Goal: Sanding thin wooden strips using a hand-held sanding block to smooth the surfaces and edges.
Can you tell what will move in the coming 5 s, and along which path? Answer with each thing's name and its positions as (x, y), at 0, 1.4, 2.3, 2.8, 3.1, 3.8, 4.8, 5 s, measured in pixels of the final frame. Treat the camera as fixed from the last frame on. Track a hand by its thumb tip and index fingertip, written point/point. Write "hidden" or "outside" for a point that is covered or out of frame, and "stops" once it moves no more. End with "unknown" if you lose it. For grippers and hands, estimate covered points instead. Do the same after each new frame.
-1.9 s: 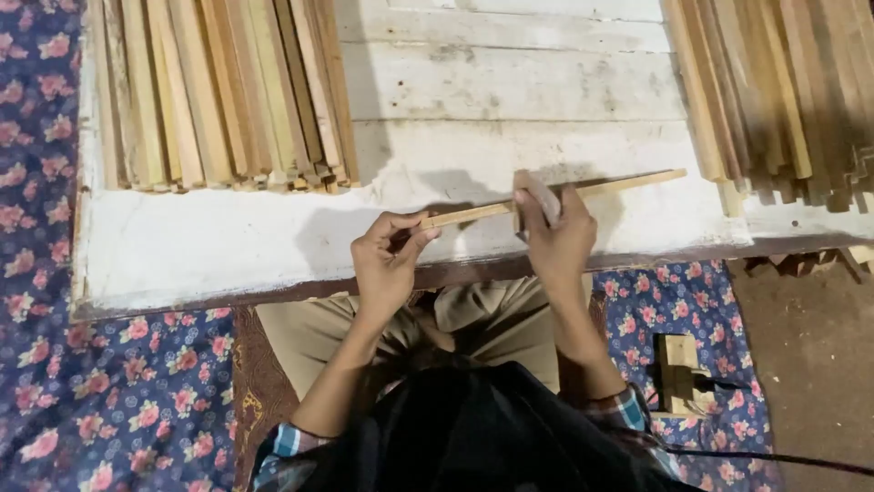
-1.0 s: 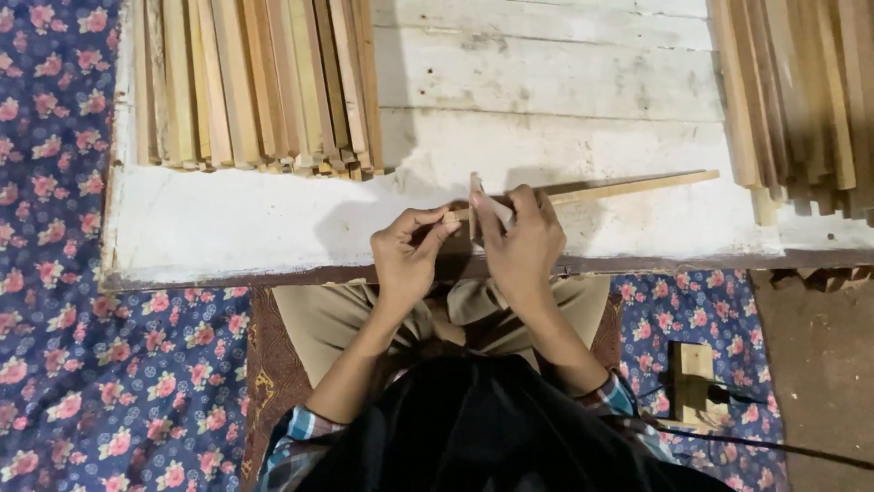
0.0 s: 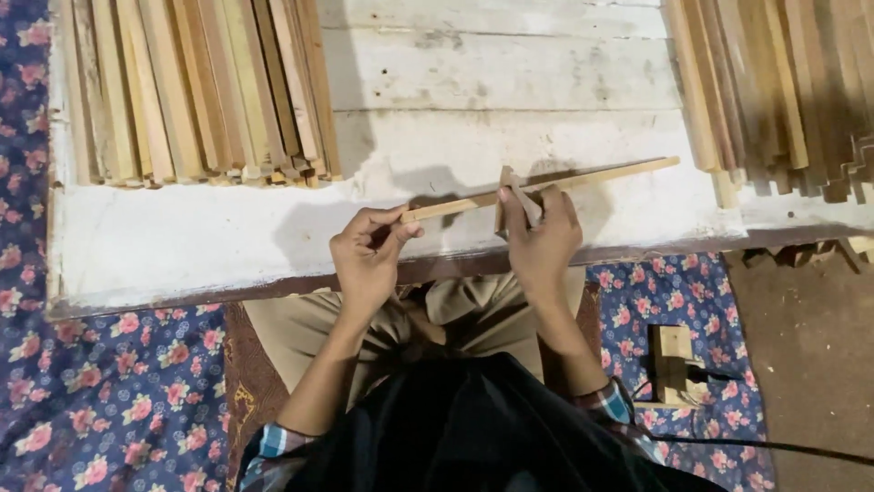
sanding block with sandpaper: (515, 200) (453, 213) (655, 152) (692, 147) (695, 142) (719, 144) (471, 205) (447, 208)
left hand: (418, 221)/(409, 211) (431, 223)/(418, 216) (416, 219)/(407, 204) (422, 222)/(419, 212) (420, 220)/(418, 210) (417, 224)/(417, 208) (424, 215)/(420, 224) (423, 215)/(419, 221)
right hand: (498, 190)/(528, 204) (442, 202)/(465, 205) (641, 150)/(664, 167) (677, 145)/(704, 154) (676, 139)/(702, 150) (703, 147)/(729, 134) (453, 196)/(485, 201) (429, 203)/(465, 209)

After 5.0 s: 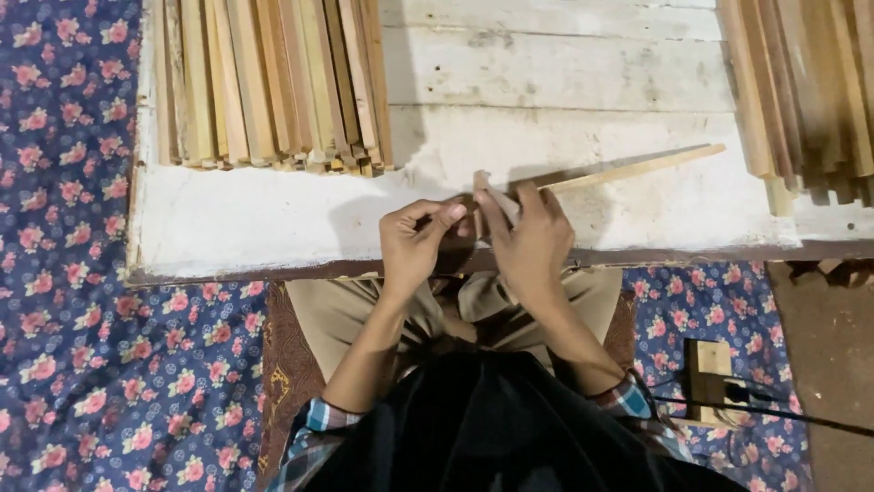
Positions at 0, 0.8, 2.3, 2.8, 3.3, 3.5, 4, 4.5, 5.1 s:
sanding block with sandpaper: (492, 202) (705, 147) (703, 142) (655, 159) (476, 201) (496, 193) (716, 143) (717, 133) (692, 191)
thin tan wooden strip: (589, 180) (577, 183) (572, 175) (583, 175) (591, 171) (584, 175) (579, 180) (572, 187) (601, 202)
left hand: (469, 207)/(465, 213) (458, 205)/(459, 201) (450, 195)/(449, 194) (449, 201)/(451, 192) (457, 198)/(456, 192) (460, 203)/(458, 195) (457, 211)/(454, 203) (472, 231)/(460, 218) (493, 279)/(477, 283)
right hand: (475, 196)/(510, 203) (693, 148)/(720, 158) (690, 145)/(715, 148) (641, 151)/(663, 154) (467, 203)/(494, 200) (489, 187)/(512, 193) (704, 139)/(732, 150) (704, 137)/(732, 137) (688, 185)/(670, 184)

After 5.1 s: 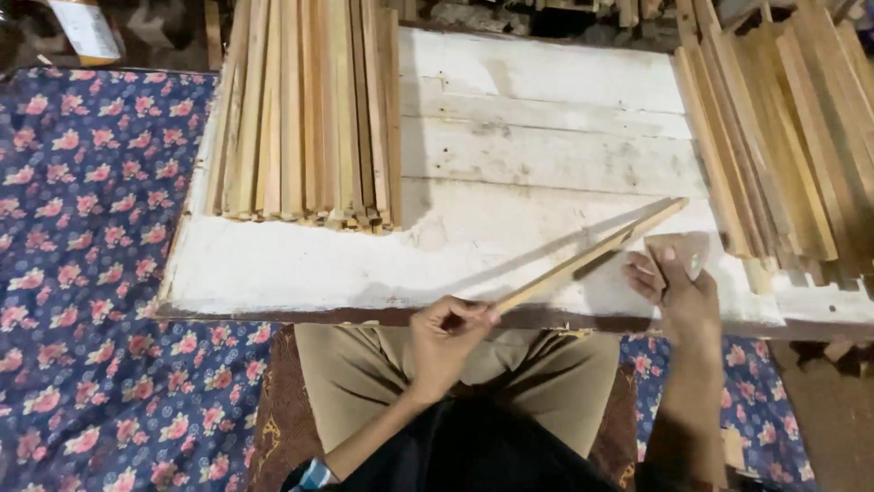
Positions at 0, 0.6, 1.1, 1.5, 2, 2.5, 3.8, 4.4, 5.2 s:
sanding block with sandpaper: (675, 258) (442, 81) (426, 80) (662, 190) (778, 244) (799, 248) (718, 281) (720, 274) (746, 279)
thin tan wooden strip: (587, 257) (431, 118) (404, 97) hidden hidden hidden hidden hidden hidden
thin pale wooden strip: (707, 148) (707, 148) (707, 148) (707, 148) (723, 147) (695, 145) (580, 291) (594, 295) (599, 298)
left hand: (493, 321)/(479, 323) (434, 227)/(438, 224) (444, 221)/(438, 204) (599, 305)/(597, 277) (729, 268)/(738, 235) (690, 206)/(697, 190) (487, 306)/(468, 295) (509, 315)/(492, 308) (508, 318)/(488, 311)
right hand: (670, 253)/(655, 252) (433, 91)/(447, 89) (410, 86)/(421, 79) (650, 196)/(660, 195) (771, 241)/(792, 251) (796, 243)/(773, 244) (705, 268)/(726, 289) (707, 264)/(727, 281) (731, 267)/(759, 281)

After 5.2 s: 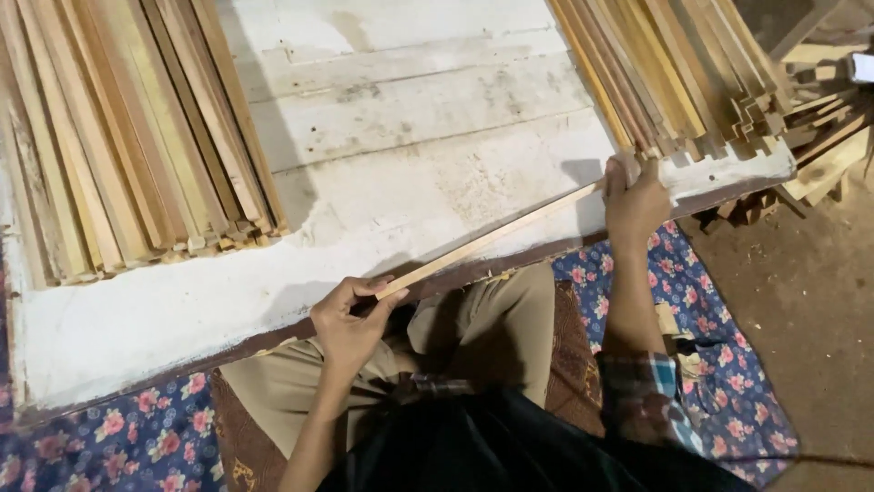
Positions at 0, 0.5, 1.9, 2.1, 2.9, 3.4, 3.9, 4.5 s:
sanding block with sandpaper: (623, 171) (569, 197) (380, 271) (402, 261) (539, 194) (604, 169) (608, 162) (564, 181)
thin pale wooden strip: (498, 234) (497, 233) (485, 223) (483, 225) (505, 220) (502, 224) stops
left hand: (405, 289)/(383, 289) (400, 285)/(368, 288) (365, 285)/(348, 290) (370, 285)/(350, 291) (378, 282)/(388, 270) (378, 283)/(385, 268) (380, 275)/(382, 262) (386, 279)/(382, 264)
right hand: (608, 164)/(634, 170) (560, 190)/(582, 198) (373, 260)/(398, 267) (388, 253)/(415, 257) (526, 188)/(553, 200) (593, 165)/(619, 172) (593, 158)/(618, 169) (554, 171)/(578, 180)

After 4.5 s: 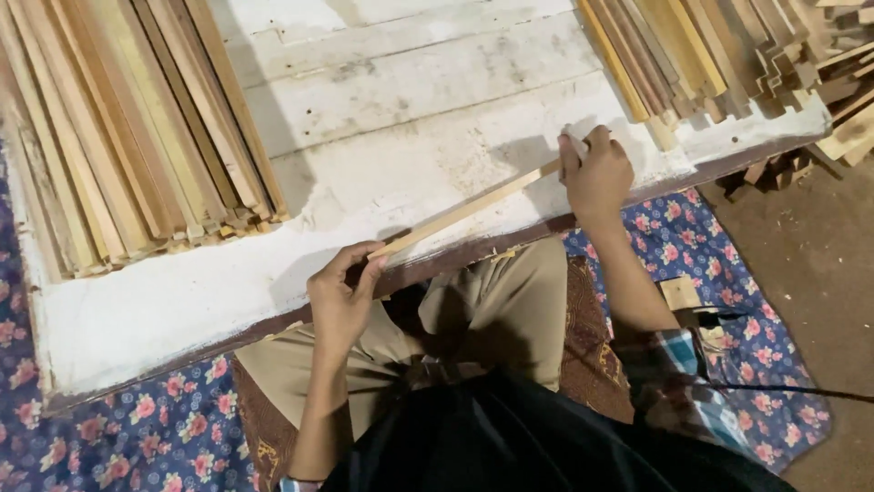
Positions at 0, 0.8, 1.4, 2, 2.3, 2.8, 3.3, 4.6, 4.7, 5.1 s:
sanding block with sandpaper: (572, 149) (548, 160) (525, 174) (428, 231) (385, 254) (472, 186) (428, 222) (591, 118) (610, 101) (602, 103)
left hand: (386, 258)/(382, 244) (387, 260)/(376, 251) (379, 266)/(370, 257) (378, 268)/(369, 258) (375, 266)/(363, 257) (382, 262)/(370, 257) (387, 252)/(380, 250) (385, 284)/(377, 274) (391, 289)/(376, 270) (386, 294)/(372, 282)
right hand: (561, 139)/(587, 148) (538, 151)/(563, 155) (514, 170)/(534, 173) (409, 222)/(442, 221) (371, 238)/(401, 246) (454, 182)/(487, 184) (408, 209)/(445, 216) (575, 120)/(601, 128) (596, 102)/(619, 107) (584, 103)/(612, 105)

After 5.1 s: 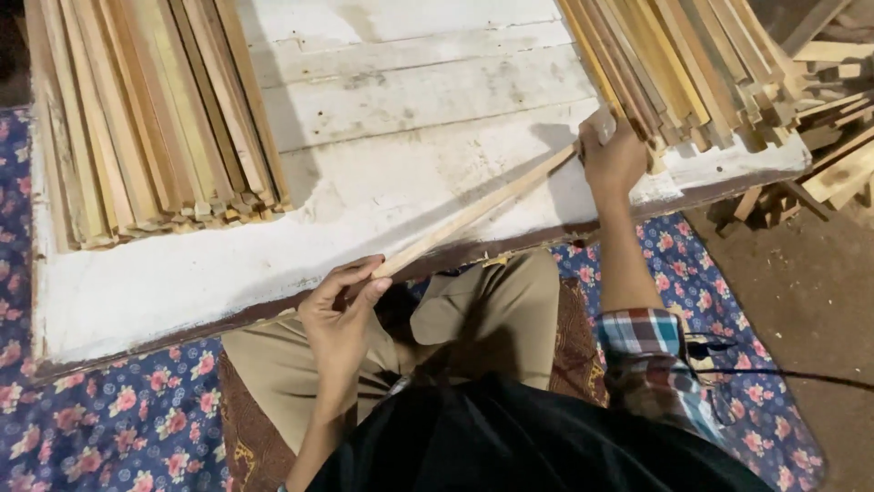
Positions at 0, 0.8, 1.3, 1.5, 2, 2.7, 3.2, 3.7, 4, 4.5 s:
sanding block with sandpaper: (597, 130) (582, 130) (403, 263) (492, 178) (591, 121) (625, 125) (353, 70) (240, 45) (242, 43) (657, 117)
thin pale wooden strip: (481, 208) (479, 209) (498, 191) (480, 202) (479, 209) (477, 200) (343, 120) (220, 74) (217, 77) hidden
left hand: (389, 280)/(377, 268) (382, 276)/(370, 294) (385, 267)/(377, 277) (373, 269)/(367, 282) (371, 278)/(363, 295) (367, 286)/(351, 305) (374, 263)/(377, 264) (338, 211)/(308, 177) (328, 205)/(314, 173) (577, 217)/(583, 179)
right hand: (580, 129)/(606, 132) (568, 130)/(591, 138) (389, 255)/(422, 255) (477, 175)/(510, 171) (577, 122)/(600, 129) (607, 114)/(608, 119) (325, 89)/(348, 78) (212, 55)/(241, 63) (213, 46)/(244, 63) (658, 99)/(634, 112)

